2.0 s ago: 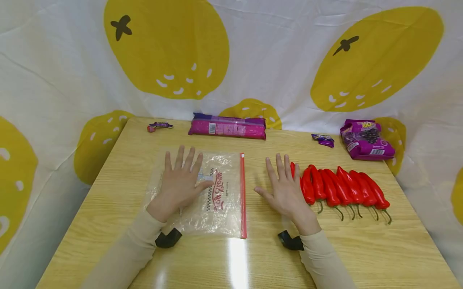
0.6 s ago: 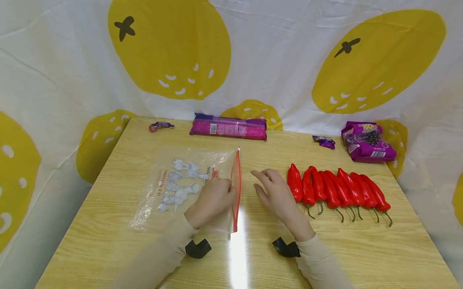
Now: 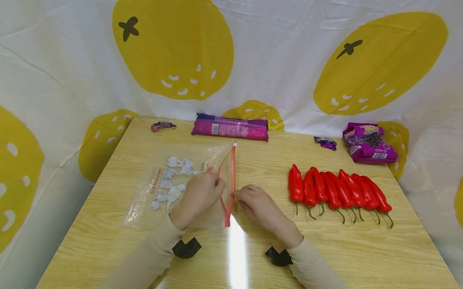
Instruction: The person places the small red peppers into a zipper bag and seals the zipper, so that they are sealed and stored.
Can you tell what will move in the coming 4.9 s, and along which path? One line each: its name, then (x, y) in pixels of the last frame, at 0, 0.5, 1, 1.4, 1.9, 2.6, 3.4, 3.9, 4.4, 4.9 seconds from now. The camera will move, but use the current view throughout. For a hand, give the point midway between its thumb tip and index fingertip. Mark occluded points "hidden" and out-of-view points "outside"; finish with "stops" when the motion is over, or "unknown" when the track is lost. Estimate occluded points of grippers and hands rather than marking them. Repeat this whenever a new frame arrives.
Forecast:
small red pepper: (296, 185) (296, 185) (296, 185) (296, 185) (294, 188) (276, 186) (206, 197) (175, 180) (175, 173) (168, 171)
left hand: (215, 186) (202, 178) (205, 179) (206, 179) (206, 181) (207, 182) (212, 185) stops
right hand: (235, 201) (241, 201) (237, 198) (256, 191) (300, 207) (298, 203) (241, 192) (220, 185) (211, 174) (218, 179)

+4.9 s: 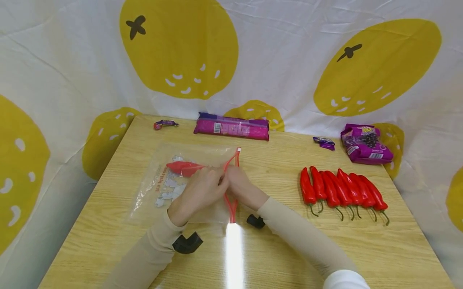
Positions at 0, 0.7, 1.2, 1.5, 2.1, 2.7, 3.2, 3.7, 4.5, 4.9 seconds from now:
small red pepper: (307, 187) (306, 184) (298, 186) (279, 185) (237, 186) (197, 175) (190, 172) stops
right hand: (221, 177) (314, 199) (308, 195) (294, 189) (248, 186) (222, 183) (218, 181) (221, 178) (326, 186) (323, 198)

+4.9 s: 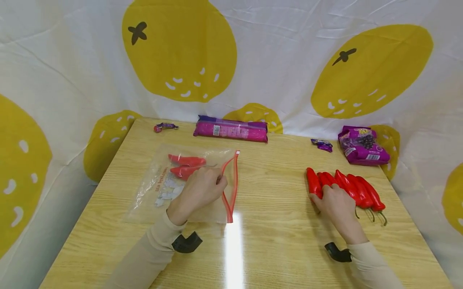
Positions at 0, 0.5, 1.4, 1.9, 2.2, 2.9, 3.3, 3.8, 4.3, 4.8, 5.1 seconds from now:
small red pepper: (314, 184) (298, 180) (226, 191) (185, 180) (181, 180) stops
small red pepper: (324, 180) (324, 180) (324, 180) (324, 180) (324, 180) (324, 180) (324, 180) (325, 187) (276, 181) (226, 195) (221, 196)
right hand: (320, 199) (308, 192) (226, 194) (215, 189) (214, 187) (273, 182) (331, 192) (332, 202) (290, 187) (238, 199) (224, 197)

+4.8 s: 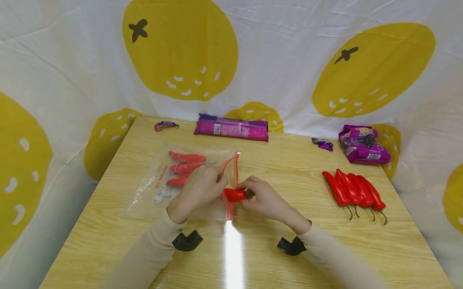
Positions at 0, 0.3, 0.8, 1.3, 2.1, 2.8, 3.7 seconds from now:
small red pepper: (229, 194) (223, 195) (176, 192) (174, 193) (171, 196) stops
small red pepper: (337, 189) (337, 189) (337, 189) (337, 189) (337, 189) (332, 184) (253, 188)
right hand: (239, 198) (225, 196) (216, 191) unknown

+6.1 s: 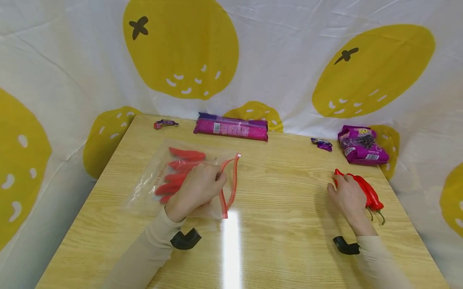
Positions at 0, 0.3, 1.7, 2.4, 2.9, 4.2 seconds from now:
small red pepper: (339, 174) (343, 183) (257, 182) (226, 188) (223, 185) (179, 171)
right hand: (334, 182) (354, 194) (267, 187) (226, 191) (218, 183) (209, 182)

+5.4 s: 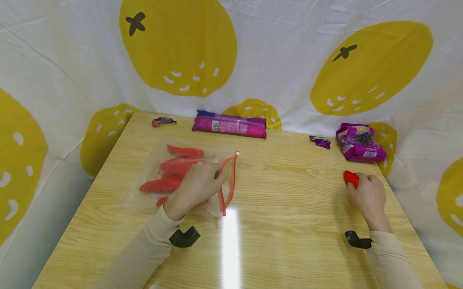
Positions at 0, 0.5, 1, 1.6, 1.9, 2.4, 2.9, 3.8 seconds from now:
small red pepper: (351, 179) (351, 182) (347, 183) (335, 178) (297, 175) (239, 182) (220, 183) (178, 174)
right hand: (356, 180) (356, 191) (355, 191) (341, 182) (306, 177) (249, 184) (220, 184) (212, 181)

